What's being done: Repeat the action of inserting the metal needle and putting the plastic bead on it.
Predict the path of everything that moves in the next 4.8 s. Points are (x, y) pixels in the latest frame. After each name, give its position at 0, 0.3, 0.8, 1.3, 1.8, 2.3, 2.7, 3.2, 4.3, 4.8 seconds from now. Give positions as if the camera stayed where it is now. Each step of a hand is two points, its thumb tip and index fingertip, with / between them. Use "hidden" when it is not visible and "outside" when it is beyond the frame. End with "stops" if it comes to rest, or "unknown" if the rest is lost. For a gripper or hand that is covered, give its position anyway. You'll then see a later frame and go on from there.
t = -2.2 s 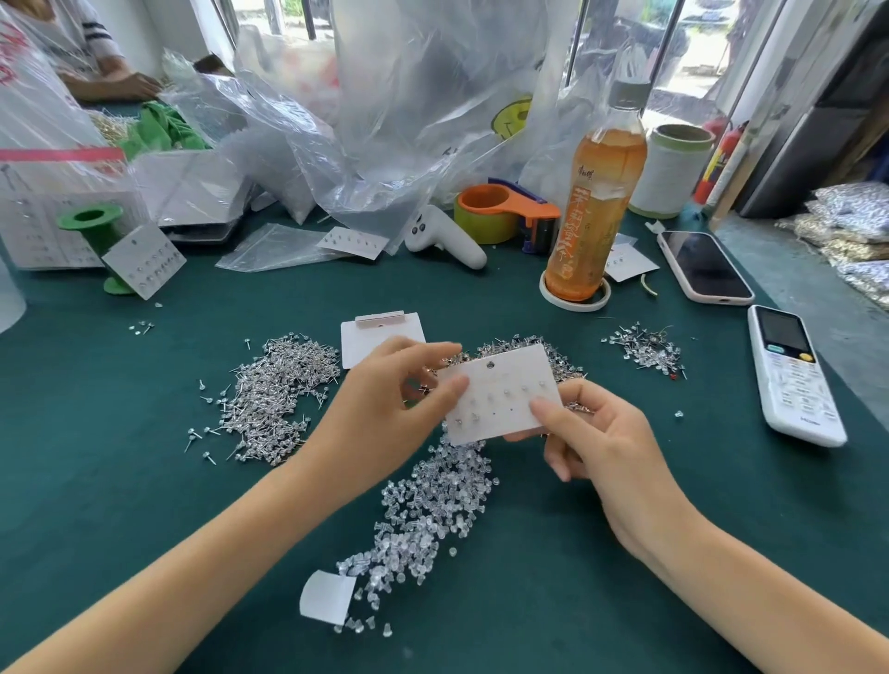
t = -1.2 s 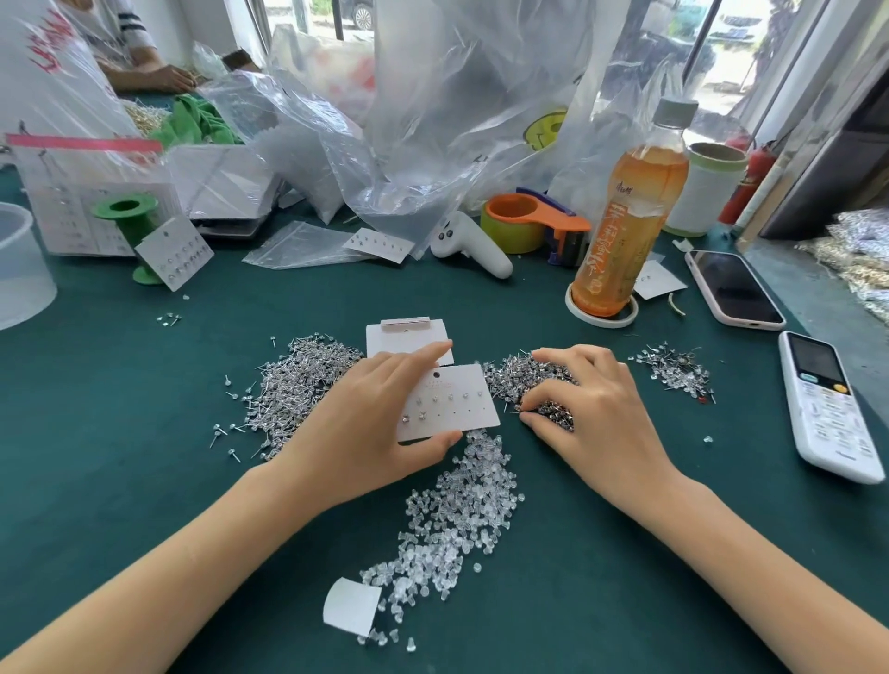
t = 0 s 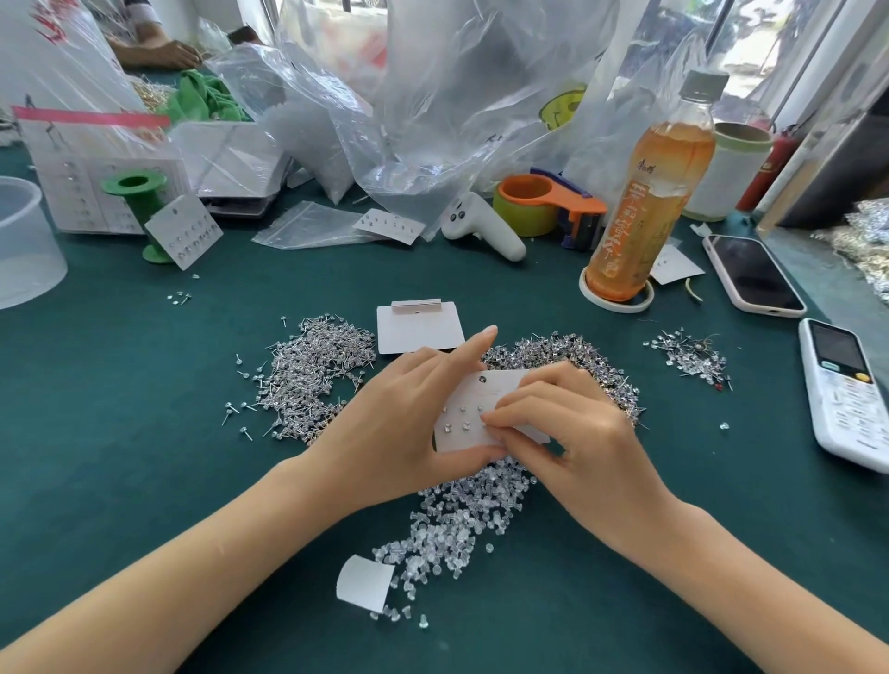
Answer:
white earring display card: (489, 410) (488, 406) (465, 388) (465, 389) (468, 395) (482, 409) (481, 409) (483, 404) (492, 406) (553, 371)
left hand: (503, 449)/(490, 331) (502, 450)/(489, 325) (490, 427)/(461, 304) (484, 424)/(462, 311) (489, 436)/(476, 316) (500, 450)/(490, 329) (499, 452)/(489, 330) (499, 445)/(486, 327) (510, 444)/(498, 327) (439, 393)/(446, 387)
right hand: (494, 422)/(495, 416) (501, 414)/(487, 397) (542, 404)/(544, 397) (525, 399)/(532, 397) (515, 389)/(521, 395) (504, 398)/(511, 399) (505, 401)/(512, 399) (503, 408)/(501, 391) (483, 427)/(482, 392) (548, 394)/(549, 354)

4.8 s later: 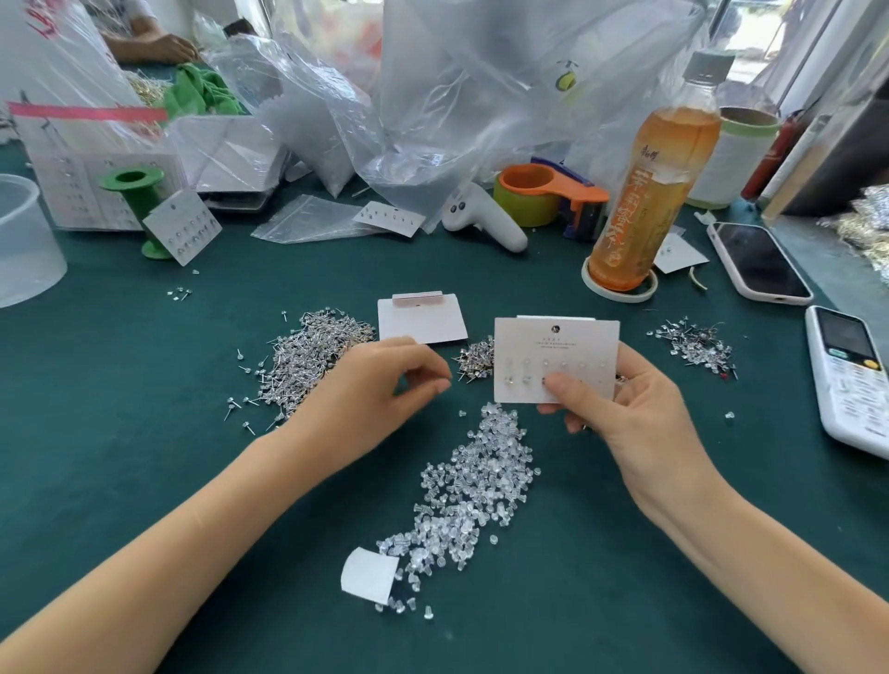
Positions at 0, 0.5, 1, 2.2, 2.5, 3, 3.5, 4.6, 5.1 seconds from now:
white earring display card: (556, 361) (549, 373) (485, 458) (485, 477) (486, 482) (487, 479) (489, 478) (487, 467) (574, 363)
left hand: (442, 385)/(448, 379) (459, 417)/(468, 413) (486, 402)/(496, 396) (491, 440)/(496, 415) (493, 446)/(501, 424) (491, 439)/(503, 414) (493, 438)/(507, 416) (505, 429)/(516, 412) (476, 429)/(483, 423)
right hand: (551, 384)/(552, 344) (545, 395)/(553, 353) (523, 425)/(507, 432) (502, 443)/(490, 448) (500, 448)/(492, 450) (503, 446)/(492, 447) (505, 446)/(494, 447) (510, 434)/(503, 435) (570, 378)/(581, 355)

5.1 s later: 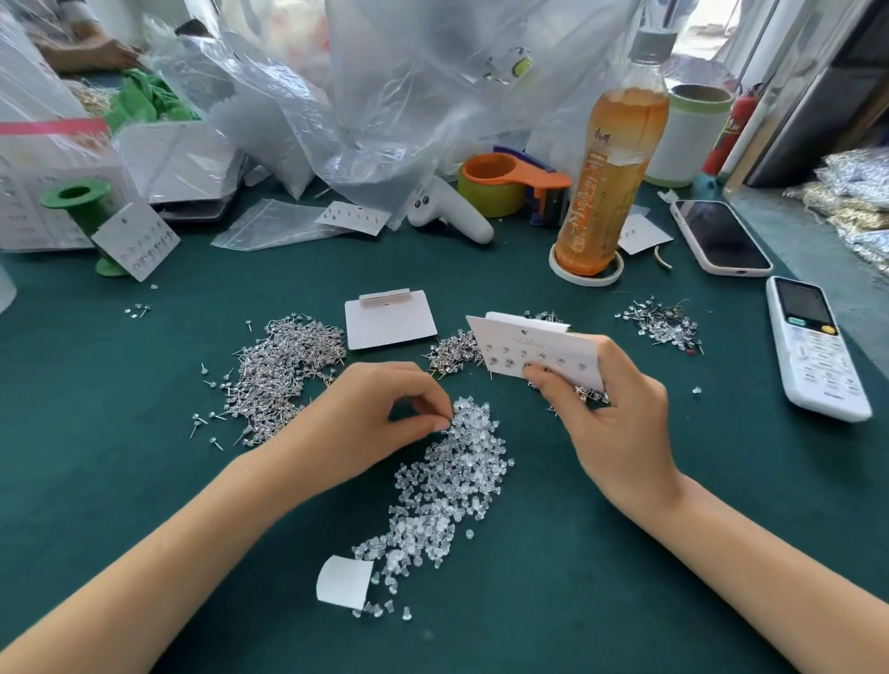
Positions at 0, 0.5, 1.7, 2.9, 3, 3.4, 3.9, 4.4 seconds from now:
white earring display card: (536, 352) (525, 363) (451, 473) (446, 477) (448, 474) (447, 475) (451, 451) (463, 453)
left hand: (446, 425)/(452, 419) (433, 410)/(439, 408) (471, 428)/(485, 396) (470, 434)/(482, 412) (469, 432)/(481, 409) (469, 433)/(483, 411) (468, 418)/(481, 396) (465, 412)/(480, 391)
right hand: (533, 367)/(543, 343) (522, 374)/(539, 345) (481, 435)/(462, 448) (474, 439)/(457, 452) (475, 437)/(458, 449) (475, 440)/(458, 452) (469, 425)/(468, 415) (479, 419)/(499, 434)

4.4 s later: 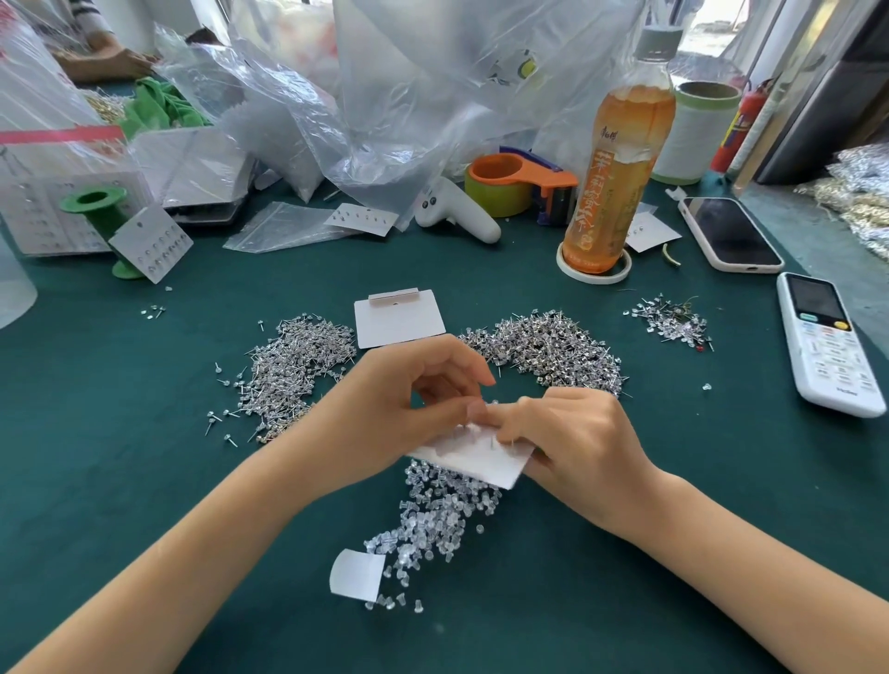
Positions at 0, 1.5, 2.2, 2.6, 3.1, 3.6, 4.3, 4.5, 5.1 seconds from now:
left hand: (474, 409)/(489, 387) (478, 424)/(486, 408) (475, 420)/(491, 405) (477, 422)/(491, 407) (476, 423)/(490, 410) (482, 422)/(491, 411) stops
right hand: (488, 415)/(508, 430) (488, 416)/(507, 443) (497, 422)/(513, 443) (492, 423)/(513, 445) (492, 419)/(517, 450) (498, 409)/(514, 446) (498, 415)/(516, 448) stops

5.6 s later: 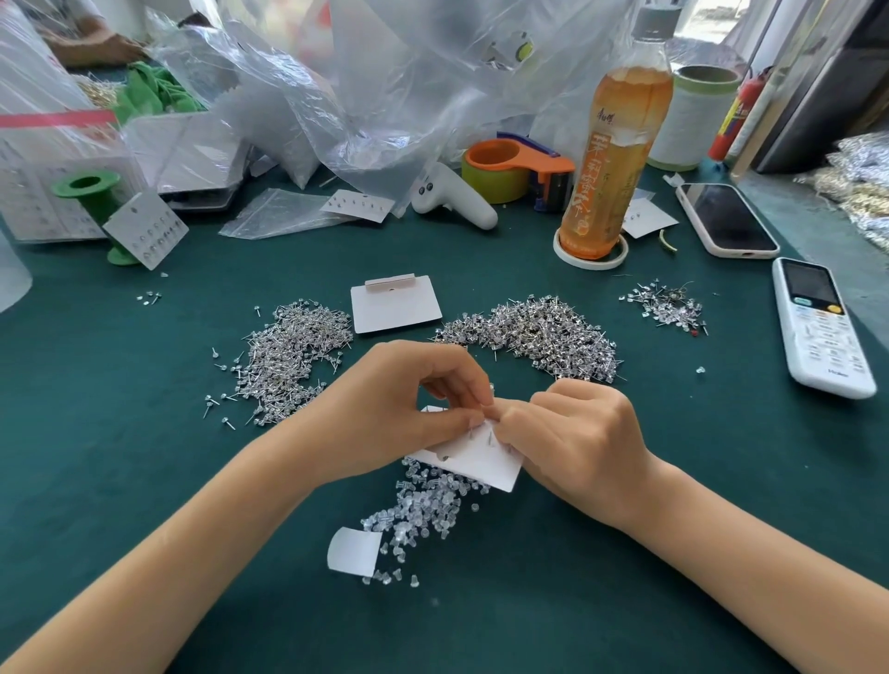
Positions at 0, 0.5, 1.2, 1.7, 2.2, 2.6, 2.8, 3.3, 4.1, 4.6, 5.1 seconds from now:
white earring display card: (471, 447) (488, 363) (447, 345) (446, 358) (456, 369) (458, 376) stops
left hand: (477, 420)/(491, 407) (466, 309)/(473, 307) (460, 381)/(448, 284) (462, 393)/(454, 294) (473, 404)/(470, 301) (479, 413)/(476, 307) (481, 414)/(478, 307) (484, 410)/(477, 302) (481, 404)/(470, 300) (481, 407)/(474, 302) (485, 410)/(477, 305)
right hand: (503, 392)/(522, 432) (483, 384)/(515, 386) (547, 336)/(552, 321) (522, 349)/(522, 348) (505, 371)/(499, 361) (497, 386)/(499, 375) (500, 383)/(500, 374) (499, 378)/(489, 363) (536, 372)/(535, 365) (543, 327)/(542, 324) (512, 369)/(519, 376)

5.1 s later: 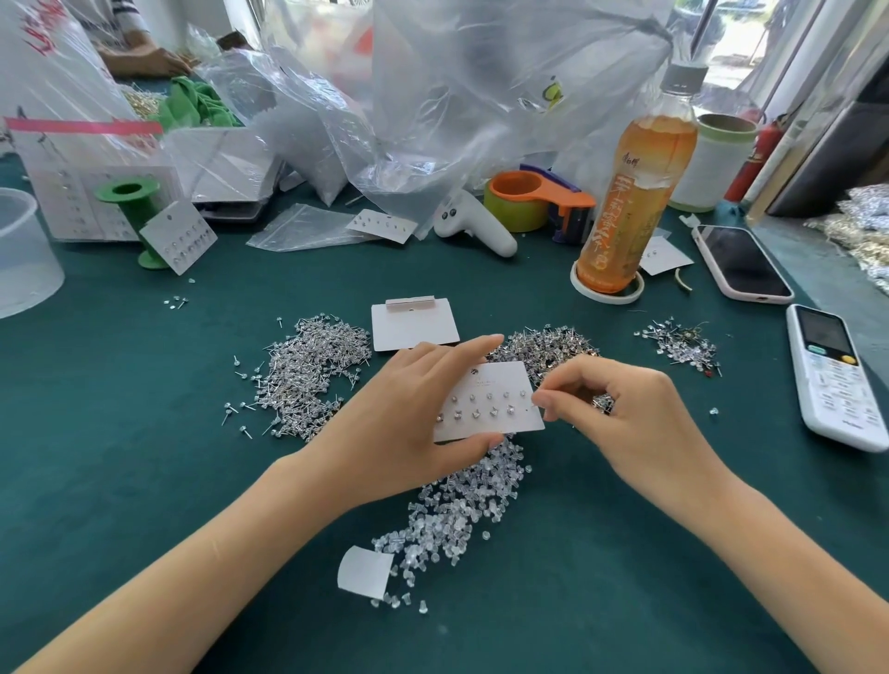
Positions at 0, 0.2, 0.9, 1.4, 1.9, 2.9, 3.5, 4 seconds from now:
white earring display card: (485, 402) (485, 402) (488, 406) (490, 402) (492, 402) (525, 354) stops
left hand: (503, 438)/(501, 334) (504, 441)/(504, 333) (508, 444)/(505, 338) (508, 440)/(504, 334) (504, 444)/(507, 336) (440, 370)/(446, 356) (470, 413)/(478, 407) (477, 413)/(477, 413)
right hand: (532, 399)/(539, 406) (531, 401)/(538, 407) (525, 406)/(530, 410) (547, 360)/(557, 362) (520, 401)/(525, 400) (555, 375)/(559, 356) (566, 368)/(567, 351) (560, 370)/(567, 354)

